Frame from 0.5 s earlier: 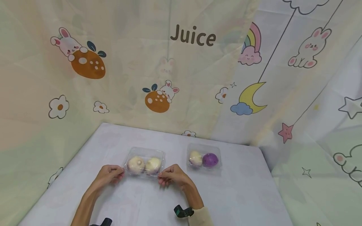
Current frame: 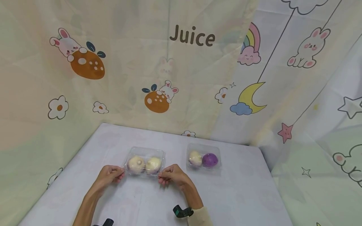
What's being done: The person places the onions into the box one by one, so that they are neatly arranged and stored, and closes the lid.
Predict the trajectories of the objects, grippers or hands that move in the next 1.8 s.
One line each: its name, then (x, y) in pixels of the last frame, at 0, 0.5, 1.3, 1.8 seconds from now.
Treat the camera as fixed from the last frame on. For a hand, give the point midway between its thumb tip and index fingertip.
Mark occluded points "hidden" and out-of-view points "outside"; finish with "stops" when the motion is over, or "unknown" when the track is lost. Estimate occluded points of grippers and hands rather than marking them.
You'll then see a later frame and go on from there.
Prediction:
clear plastic box with two pale onions: (145, 163) (145, 163) (150, 157) (154, 153)
left hand: (124, 174) (125, 173) (132, 166) (135, 162)
right hand: (159, 179) (160, 179) (164, 171) (167, 166)

